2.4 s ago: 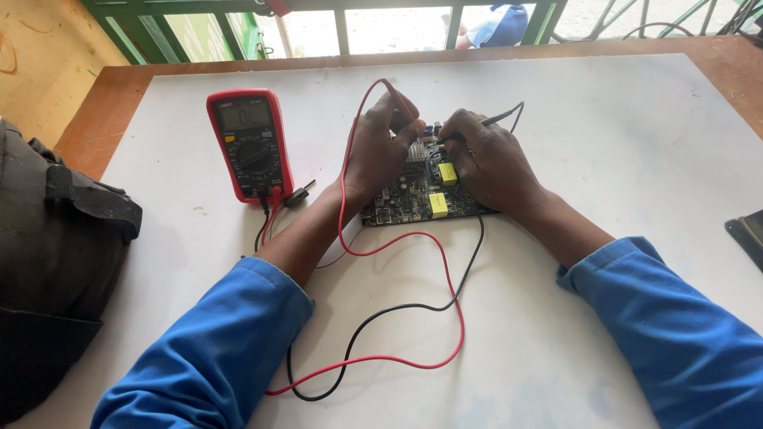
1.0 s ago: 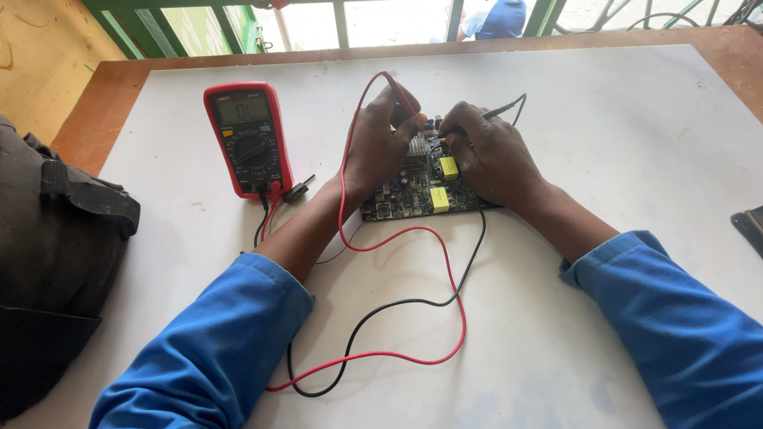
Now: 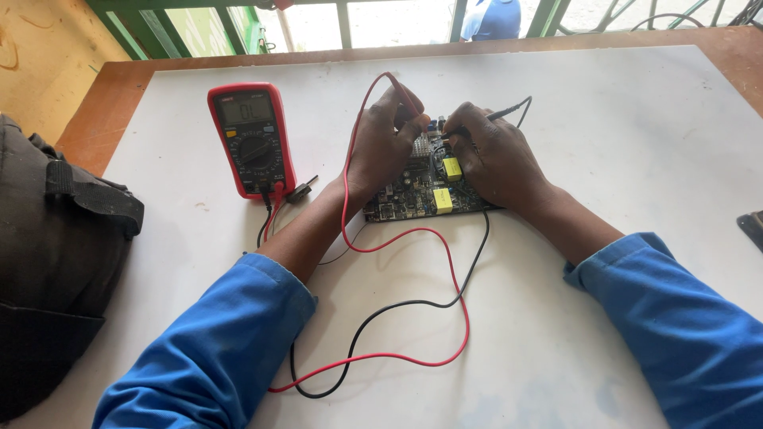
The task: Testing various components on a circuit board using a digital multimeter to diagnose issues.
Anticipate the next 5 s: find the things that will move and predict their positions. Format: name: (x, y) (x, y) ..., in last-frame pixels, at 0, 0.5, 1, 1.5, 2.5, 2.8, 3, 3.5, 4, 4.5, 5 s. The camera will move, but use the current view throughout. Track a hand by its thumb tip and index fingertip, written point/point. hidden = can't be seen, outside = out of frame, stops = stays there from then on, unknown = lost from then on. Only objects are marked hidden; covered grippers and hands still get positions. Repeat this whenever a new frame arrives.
red multimeter probe: (405, 98) (408, 98) (397, 90) (376, 86) (390, 94) (392, 88) (406, 93) (420, 115) stops
black multimeter probe: (492, 117) (493, 116) (495, 117) (527, 98) (528, 74) (499, 107) (492, 108) (491, 114) stops
left hand: (426, 116)/(422, 106) (426, 120)/(421, 113) (421, 110)/(416, 104) (402, 99)/(395, 92) (416, 115)/(411, 111) (425, 104)/(413, 100) (435, 111)/(427, 108) (449, 131)/(436, 123) (445, 134)/(437, 122) stops
right hand: (458, 133)/(447, 130) (459, 139)/(452, 130) (459, 140)/(452, 130) (484, 116)/(479, 109) (515, 88)/(495, 111) (493, 83)/(477, 135) (477, 102)/(467, 136) (467, 116)/(473, 121) (464, 123)/(472, 130) stops

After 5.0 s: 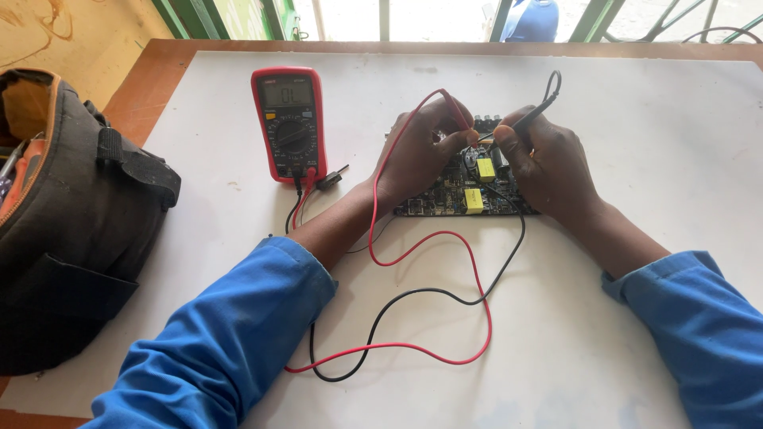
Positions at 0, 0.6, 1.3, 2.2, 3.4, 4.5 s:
right hand: (501, 124)/(506, 133) (502, 123)/(501, 133) (501, 124)/(501, 132) (500, 125)/(500, 132) (488, 133)/(489, 135) (485, 135)/(484, 134)

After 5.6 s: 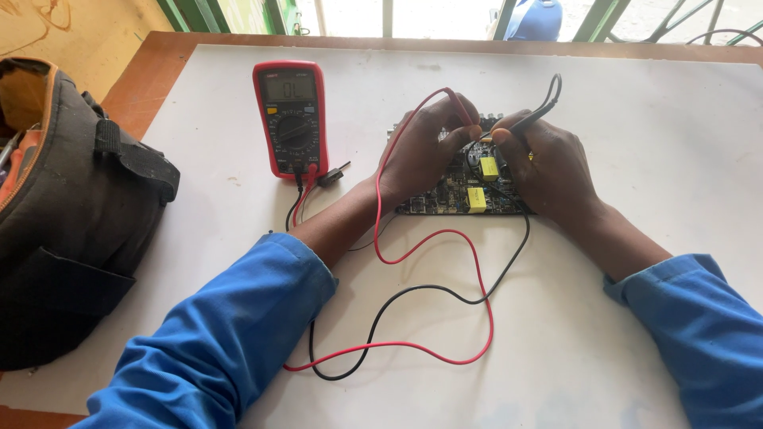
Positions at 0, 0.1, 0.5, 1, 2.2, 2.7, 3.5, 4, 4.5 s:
red multimeter probe: (463, 111) (465, 115) (465, 115) (465, 115) (478, 129) (481, 131) (478, 130) (461, 108) (460, 107)
left hand: (485, 127)/(483, 121) (483, 129)/(485, 121) (482, 127)/(486, 118) (481, 129)/(486, 119) (486, 145)/(493, 140) (483, 146)/(492, 146) (484, 143)/(489, 143) (487, 121)/(485, 120) (477, 123)/(476, 126)

